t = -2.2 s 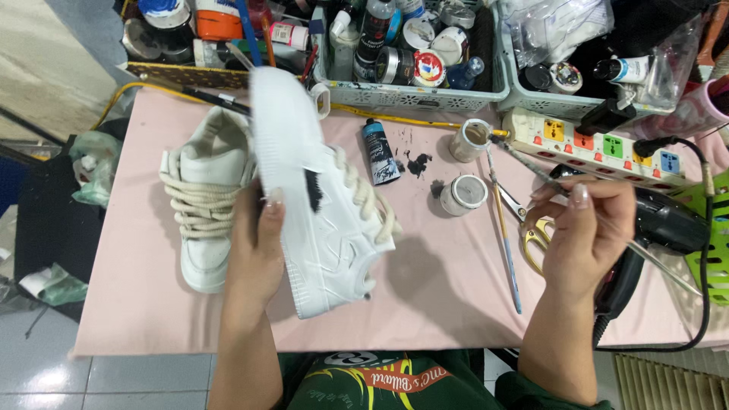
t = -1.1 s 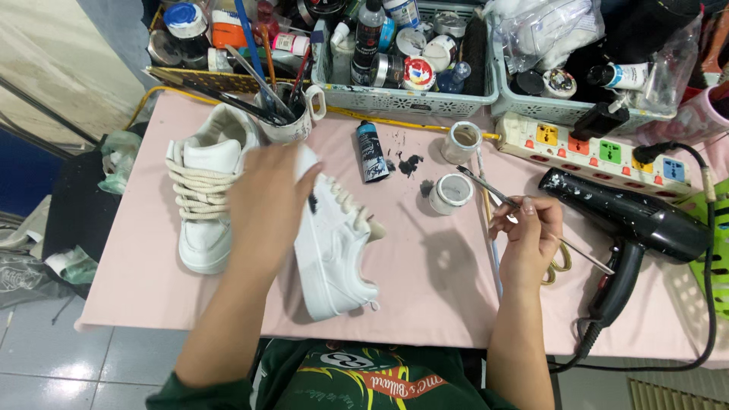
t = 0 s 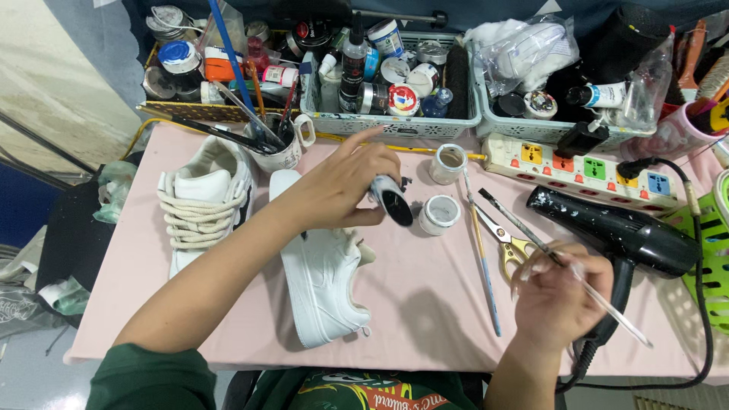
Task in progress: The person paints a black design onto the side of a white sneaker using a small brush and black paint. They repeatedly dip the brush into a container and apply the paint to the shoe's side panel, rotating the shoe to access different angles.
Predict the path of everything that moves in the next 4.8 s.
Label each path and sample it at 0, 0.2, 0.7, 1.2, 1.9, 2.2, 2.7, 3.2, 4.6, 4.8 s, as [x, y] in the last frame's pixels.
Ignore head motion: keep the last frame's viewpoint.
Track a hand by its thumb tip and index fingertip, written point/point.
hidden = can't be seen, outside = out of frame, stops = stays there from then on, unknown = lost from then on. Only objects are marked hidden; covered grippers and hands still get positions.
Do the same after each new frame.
white sneaker with black design: [321, 271] [321, 271] [321, 271] [321, 271] [321, 271] [321, 271] [321, 271] [321, 271] [308, 256] [297, 250]
thin clear-handled paintbrush: [564, 265] [571, 299] [498, 290] [507, 278] [535, 223] [530, 230] [538, 223] [538, 226] [370, 231] [364, 224]
blue and black paint tube: [390, 200] [392, 207] [408, 211] [404, 204] [398, 193] [409, 197] [398, 172] [394, 164] [384, 154] [384, 154]
left hand: [382, 209]/[393, 179] [386, 214]/[401, 188] [394, 213]/[412, 190] [387, 210]/[402, 182] [380, 202]/[390, 174] [389, 198]/[397, 177] [384, 190]/[386, 153] [379, 180]/[387, 141] [266, 247]/[301, 235] [249, 247]/[295, 223]
right hand: [572, 267]/[562, 269] [590, 304]/[592, 292] [457, 274]/[470, 256] [468, 261]/[475, 249] [574, 212]/[556, 222] [549, 222]/[541, 230] [576, 225]/[555, 229] [577, 228]/[557, 228] [343, 254]/[362, 248] [330, 249]/[350, 254]

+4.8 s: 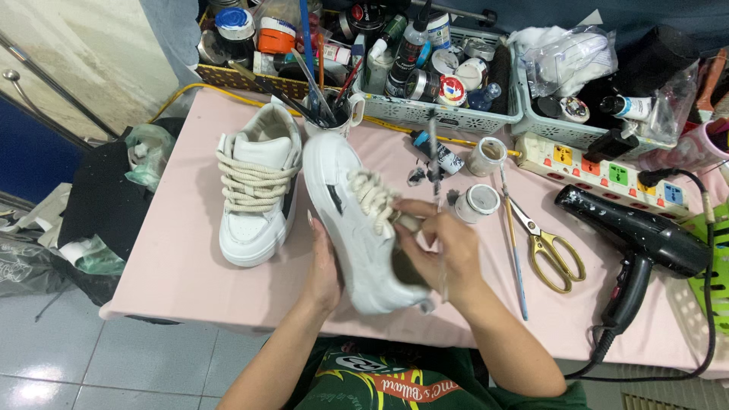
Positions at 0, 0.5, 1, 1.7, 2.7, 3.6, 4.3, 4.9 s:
white sneaker with black design: [362, 225] [467, 184] [478, 210] [428, 180] [429, 183] stops
thin clear-handled paintbrush: [439, 205] [607, 190] [593, 192] [574, 257] [515, 234] [515, 236] [524, 237] [525, 241]
left hand: [313, 219]/[348, 203] [426, 185]/[415, 156] [434, 183]/[421, 177] [401, 212]/[393, 192] [400, 220]/[404, 198] [400, 223]/[405, 201] [403, 225]/[408, 208] [400, 228]/[403, 207]
right hand: [399, 227]/[426, 231] [530, 209]/[579, 223] [539, 212]/[575, 217] [586, 256]/[582, 252] [529, 227]/[539, 238] [523, 227]/[538, 239] [528, 226]/[543, 239] [530, 229]/[548, 242]

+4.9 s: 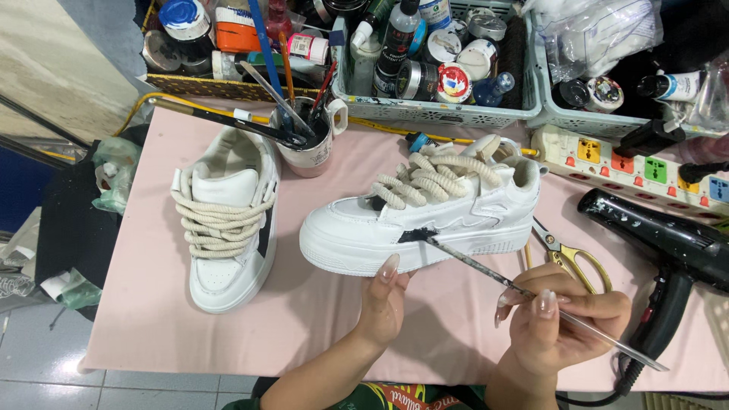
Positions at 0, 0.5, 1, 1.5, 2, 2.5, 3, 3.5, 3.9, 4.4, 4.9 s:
thin clear-handled paintbrush: [541, 301] [541, 309] [526, 327] [496, 318] [497, 316] [497, 318] stops
left hand: [390, 265]/[395, 232] [388, 264]/[392, 226] [381, 262]/[393, 222] [375, 258]/[397, 222] [377, 255]/[399, 221] [376, 256]/[396, 219] [374, 254]/[392, 217] stops
right hand: [549, 290]/[571, 301] [549, 297]/[575, 308] [543, 327]/[577, 337] [500, 315]/[533, 324] [501, 313]/[530, 322] [500, 312]/[526, 322] [502, 313]/[529, 326] [506, 314]/[531, 324] [509, 318]/[534, 324] [500, 310]/[527, 318] [499, 313]/[527, 316]

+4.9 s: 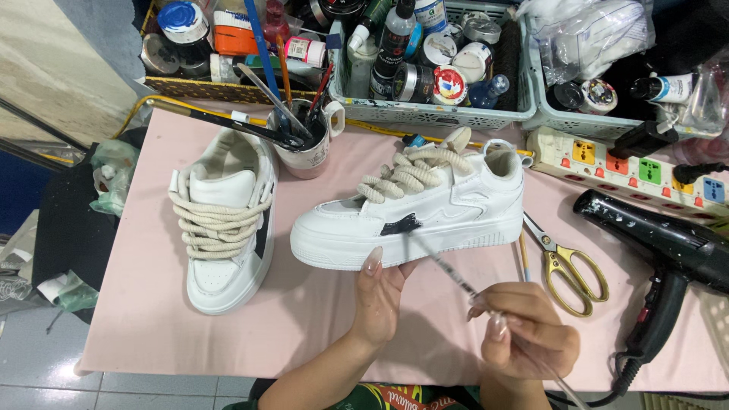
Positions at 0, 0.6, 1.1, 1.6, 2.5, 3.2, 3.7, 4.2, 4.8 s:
thin clear-handled paintbrush: [497, 319] [489, 320] [498, 319] [500, 319] [497, 315] [506, 312] stops
right hand: [496, 310]/[523, 314] [491, 314]/[517, 318] [499, 311]/[527, 315] [502, 312]/[528, 315] [512, 317]/[535, 325] [518, 311]/[543, 316] [517, 306]/[544, 316] [513, 305]/[537, 318] [512, 307]/[535, 314]

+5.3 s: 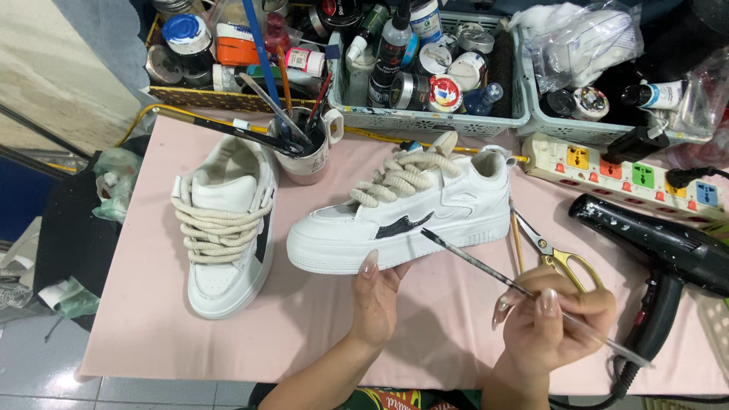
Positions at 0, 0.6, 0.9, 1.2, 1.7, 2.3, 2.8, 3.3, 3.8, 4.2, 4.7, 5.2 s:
white sneaker with black design: [403, 212] [405, 215] [396, 203] [405, 188] [429, 169] [435, 168] [434, 170] [433, 173] [433, 172] stops
thin clear-handled paintbrush: [536, 298] [532, 292] [595, 277] [660, 225] [644, 244] [606, 264] [603, 264] [604, 277] [606, 291] [604, 297] [602, 304] [595, 300]
left hand: [369, 258]/[382, 221] [372, 262]/[385, 227] [342, 244]/[349, 218] [349, 157]/[352, 130] [407, 143]/[351, 118] [420, 152]/[359, 129] [424, 157]/[364, 127] [422, 158]/[365, 129] [421, 157]/[362, 130] [422, 161]/[360, 136] [421, 158]/[358, 140] [424, 158]/[357, 133]
right hand: [548, 293]/[561, 304] [542, 287]/[555, 297] [632, 279]/[621, 275] [710, 239]/[703, 248] [691, 234]/[702, 239] [616, 253]/[648, 255] [602, 244]/[630, 250] [598, 250]/[626, 257] [595, 261]/[626, 267] [585, 261]/[620, 270] [575, 266]/[606, 272] [575, 265]/[602, 271]

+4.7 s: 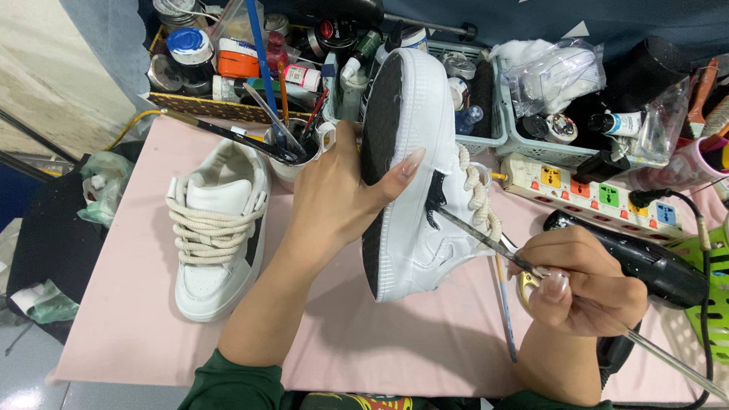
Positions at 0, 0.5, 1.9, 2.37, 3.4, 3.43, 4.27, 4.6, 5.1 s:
white sneaker with black design: [423, 180] [421, 178] [419, 179] [345, 208] [394, 285] [397, 286] [360, 283] [346, 277] [360, 291]
thin clear-handled paintbrush: [578, 300] [571, 297] [647, 278] [714, 206] [508, 251] [510, 252] [458, 260] [408, 238] [624, 238]
left hand: [417, 165]/[357, 149] [419, 166]/[356, 143] [400, 151]/[347, 133] [282, 211]/[312, 191] [353, 336]/[350, 319] [354, 336]/[350, 317] [294, 354]/[287, 294] [228, 333]/[221, 280] [405, 244]/[416, 225]
right hand: [554, 265]/[580, 272] [553, 264]/[577, 271] [676, 273]/[681, 274] outside/[699, 266] [473, 259]/[501, 270] [476, 260]/[503, 271] [417, 284]/[457, 293] [392, 271]/[400, 266] [616, 247]/[584, 244]

